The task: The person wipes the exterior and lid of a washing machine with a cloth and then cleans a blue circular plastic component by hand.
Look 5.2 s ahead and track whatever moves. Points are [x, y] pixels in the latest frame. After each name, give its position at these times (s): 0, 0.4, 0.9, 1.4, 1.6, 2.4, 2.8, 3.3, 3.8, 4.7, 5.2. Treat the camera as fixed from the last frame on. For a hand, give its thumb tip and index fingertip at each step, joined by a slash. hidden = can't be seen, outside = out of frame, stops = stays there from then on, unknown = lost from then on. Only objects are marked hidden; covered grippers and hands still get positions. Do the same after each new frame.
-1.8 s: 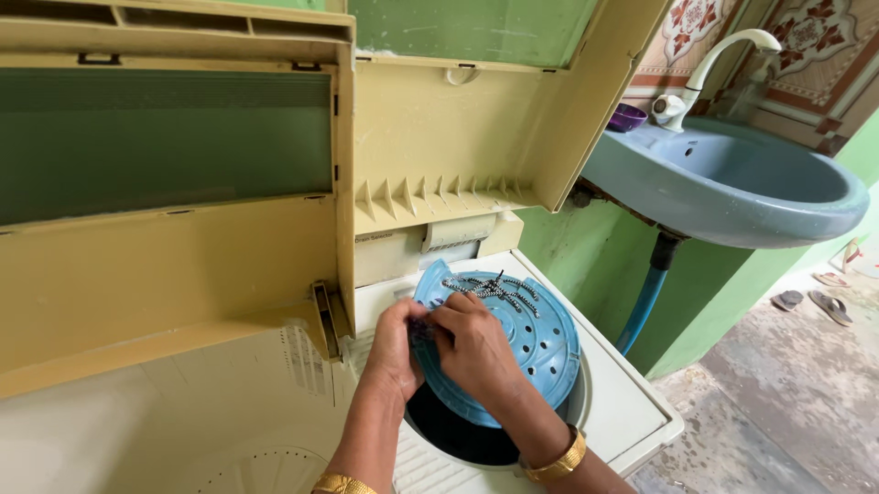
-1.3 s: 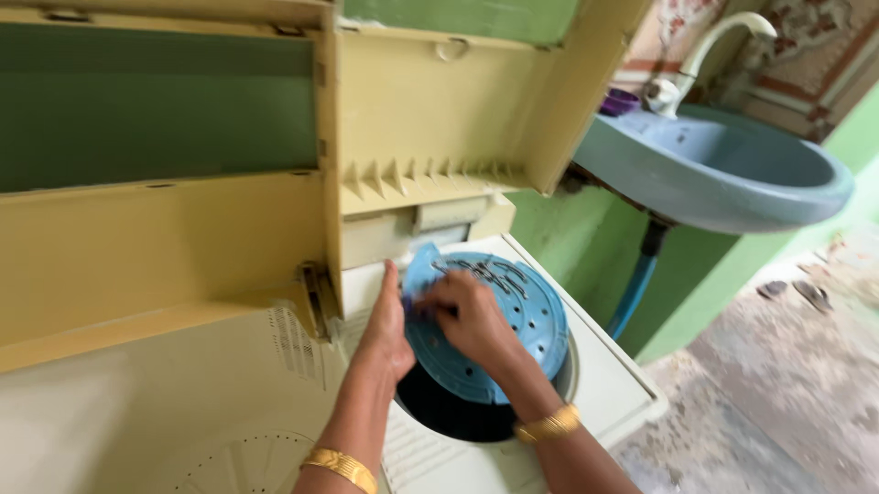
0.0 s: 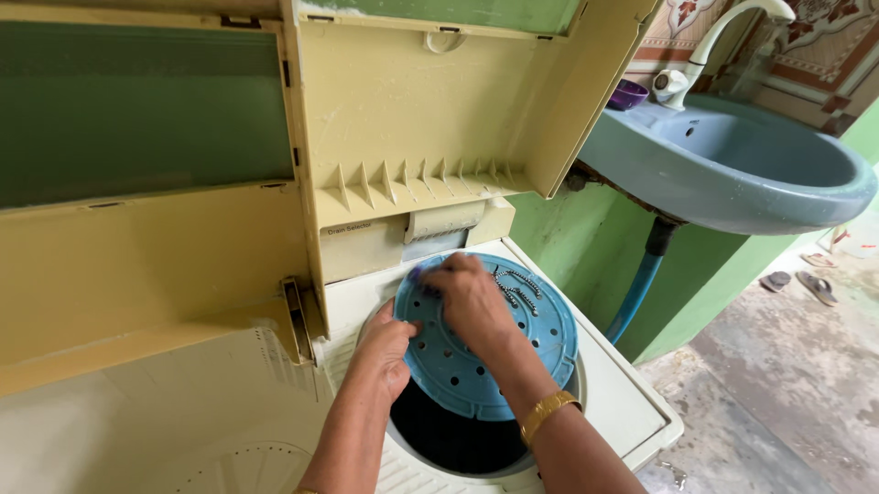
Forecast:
small purple cloth: [423, 280] [430, 277] [410, 298] [424, 286] [432, 283] [408, 311] [409, 325] [417, 323] [443, 258] [458, 317] [485, 276]
left hand: [420, 327]/[423, 293] [420, 327]/[422, 290] [419, 329]/[423, 289] [421, 325]/[425, 289] [425, 327]/[429, 285] [371, 283]/[419, 288] [404, 295]/[423, 289] [412, 310]/[424, 292] [412, 312]/[421, 290] [409, 308]/[419, 291] [409, 284]/[420, 278]
right hand: [449, 294]/[420, 279] [442, 290]/[424, 277] [438, 302]/[417, 291] [443, 302]/[420, 291] [450, 298]/[426, 285] [437, 320]/[408, 314] [441, 328]/[417, 325] [448, 336]/[424, 335] [451, 299]/[421, 271] [485, 349]/[443, 308] [485, 294]/[488, 267]

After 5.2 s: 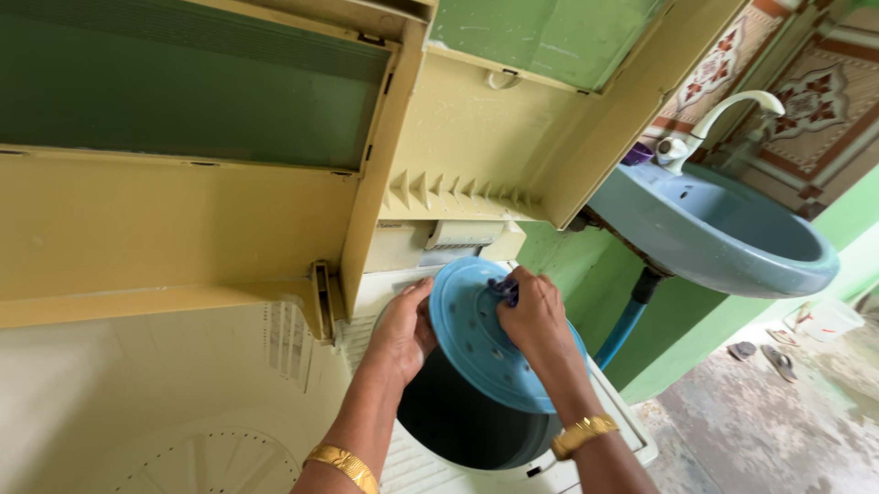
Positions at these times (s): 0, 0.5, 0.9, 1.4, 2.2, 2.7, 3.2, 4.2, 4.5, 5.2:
blue perforated plastic disc: [505, 335] [514, 330] [513, 336] [508, 345] [513, 343] [510, 343] [508, 347] [496, 347] [509, 343] [509, 362]
small purple cloth: [505, 290] [479, 277] [480, 268] [457, 281] [450, 301] [491, 287] [482, 316] [508, 285] [531, 287] [548, 259]
left hand: [437, 286]/[446, 283] [453, 319]/[456, 296] [452, 324]/[454, 294] [447, 324]/[448, 294] [445, 326]/[449, 295] [446, 321]/[448, 292] [446, 323]/[449, 293] [436, 310]/[438, 294] [464, 317]/[465, 297] [465, 312]/[467, 293]
right hand: [504, 305]/[508, 282] [481, 293]/[479, 277] [477, 300]/[465, 269] [481, 303]/[461, 286] [462, 309]/[460, 295] [488, 291]/[488, 283] [499, 315]/[481, 313] [499, 310]/[498, 284] [524, 309]/[528, 288] [545, 276]/[553, 256]

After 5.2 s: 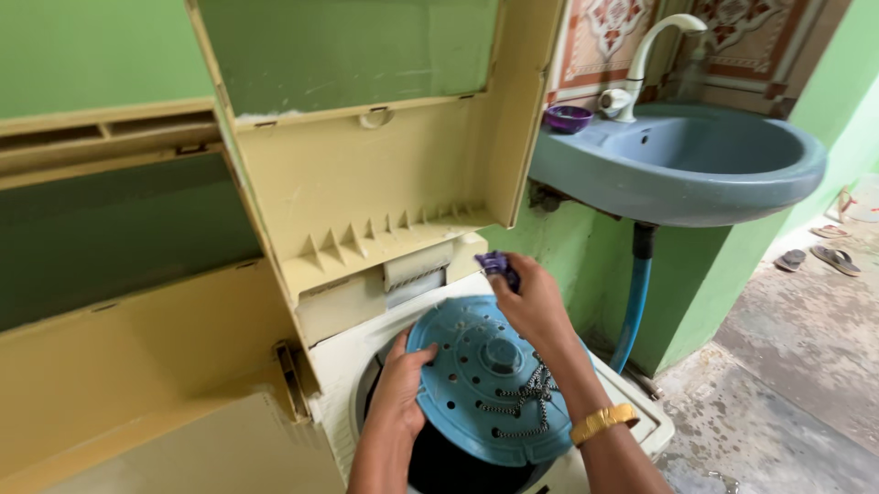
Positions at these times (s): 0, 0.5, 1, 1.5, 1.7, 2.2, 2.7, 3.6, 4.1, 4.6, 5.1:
blue perforated plastic disc: [493, 379] [488, 360] [487, 358] [484, 355] [485, 355] [487, 355] [491, 360] [469, 354] [491, 348] [500, 347] [501, 349]
small purple cloth: [497, 266] [441, 291] [444, 297] [403, 320] [407, 329] [442, 324] [419, 351] [471, 312] [495, 288] [436, 290] [425, 336]
left hand: [433, 344]/[434, 324] [415, 337]/[427, 329] [396, 329]/[424, 323] [379, 329]/[420, 320] [384, 328]/[422, 321] [408, 336]/[416, 321] [404, 337]/[413, 324] [374, 322]/[412, 307] [434, 341]/[432, 319] [439, 346]/[436, 319] [443, 350]/[439, 314]
right hand: [499, 284]/[502, 261] [447, 315]/[436, 300] [451, 315]/[428, 302] [421, 331]/[402, 318] [423, 336]/[404, 323] [454, 339]/[440, 333] [433, 344]/[417, 339] [470, 336]/[475, 301] [486, 302]/[499, 294] [459, 324]/[422, 304] [456, 332]/[427, 327]

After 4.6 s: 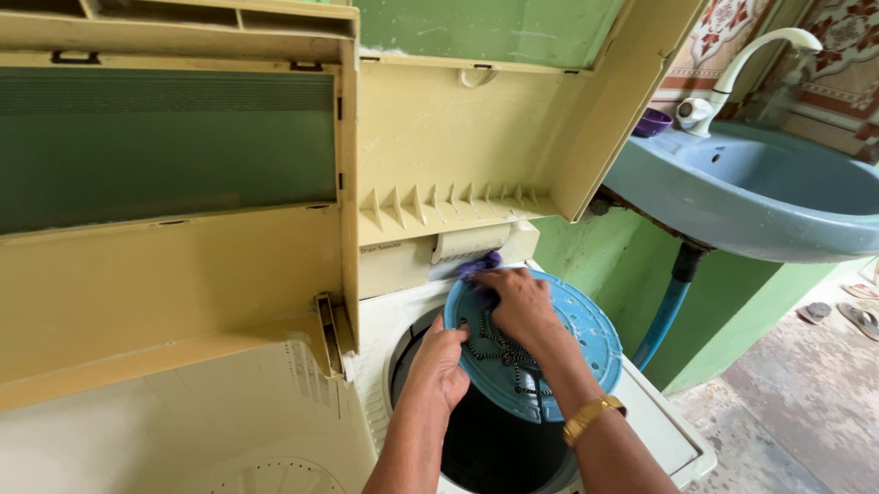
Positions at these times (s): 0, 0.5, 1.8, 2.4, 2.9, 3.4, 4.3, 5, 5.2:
small purple cloth: [481, 273] [464, 319] [477, 331] [483, 333] [528, 272] [544, 275] [523, 278] [541, 315] [543, 323]
left hand: [470, 331]/[469, 303] [475, 336]/[476, 299] [474, 340]/[472, 296] [475, 335]/[476, 295] [478, 340]/[478, 296] [477, 336]/[476, 293] [475, 334]/[474, 296] [461, 311]/[462, 294] [450, 299]/[466, 288]
right hand: [499, 313]/[463, 285] [498, 320]/[468, 310] [509, 328]/[486, 316] [513, 327]/[487, 318] [524, 301]/[510, 277] [545, 304]/[527, 279] [528, 310]/[509, 281] [539, 347]/[520, 306] [536, 343]/[528, 312]

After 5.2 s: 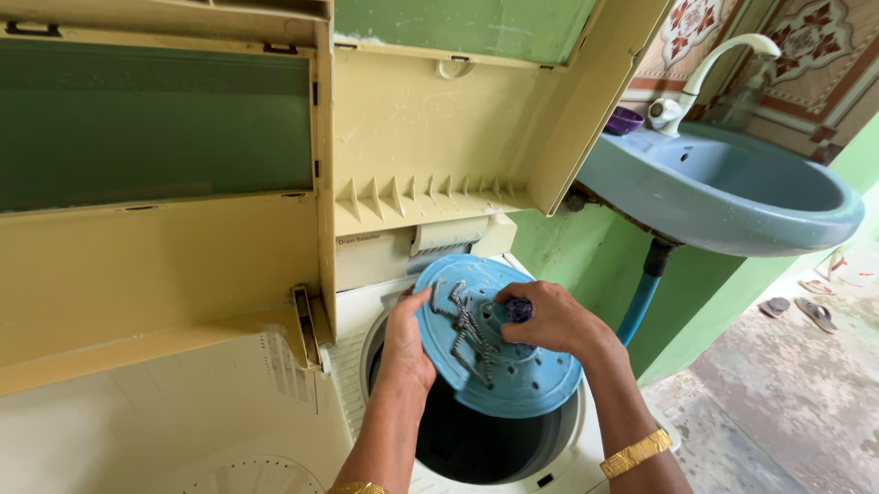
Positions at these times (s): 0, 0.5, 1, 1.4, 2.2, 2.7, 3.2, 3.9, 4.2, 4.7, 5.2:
blue perforated plastic disc: [500, 335] [501, 330] [507, 333] [514, 344] [541, 335] [518, 340] [513, 339] [514, 339] [516, 344] [515, 346] [513, 357]
small purple cloth: [516, 310] [523, 278] [438, 305] [453, 321] [505, 278] [503, 276] [439, 311] [453, 288] [462, 282] [468, 286] [465, 333]
left hand: [426, 288]/[442, 278] [438, 306]/[450, 293] [435, 306]/[446, 292] [407, 288]/[453, 288] [481, 322]/[484, 300] [443, 299]/[450, 298] [454, 328]/[450, 287] [455, 322]/[453, 287] [455, 331]/[455, 286] [453, 332]/[455, 290] [448, 329]/[459, 286]
right hand: [509, 330]/[501, 300] [499, 291]/[515, 260] [470, 313]/[437, 294] [473, 325]/[445, 326] [521, 290]/[497, 271] [518, 292]/[499, 273] [467, 311]/[437, 296] [479, 303]/[451, 282] [484, 305]/[457, 277] [491, 304]/[455, 277] [490, 328]/[460, 326]

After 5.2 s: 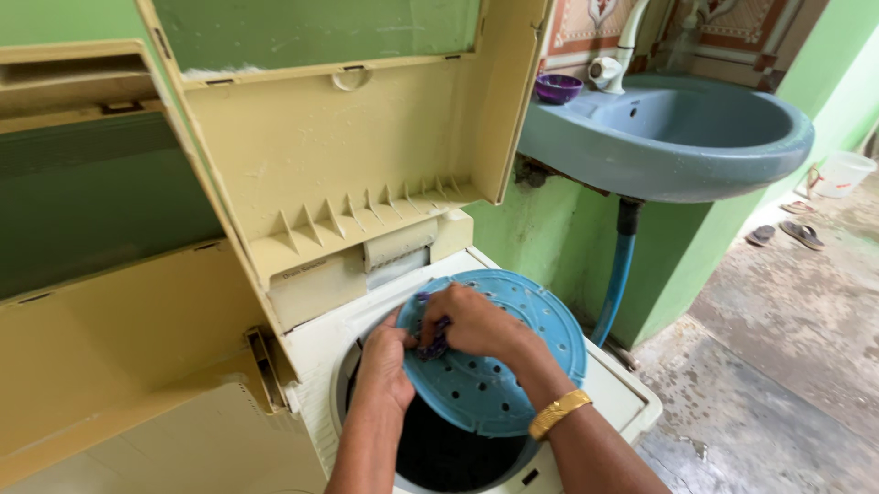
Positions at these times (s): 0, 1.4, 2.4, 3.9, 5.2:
small purple cloth: [434, 339] [433, 284] [414, 321] [440, 304] [459, 308]
left hand: [419, 337]/[425, 290] [417, 333]/[423, 291] [412, 325]/[418, 285] [413, 315]/[422, 289] [410, 313]/[419, 294]
right hand: [458, 328]/[427, 333] [458, 301]/[425, 287] [430, 317]/[404, 307] [456, 302]/[432, 299] [490, 338]/[441, 307]

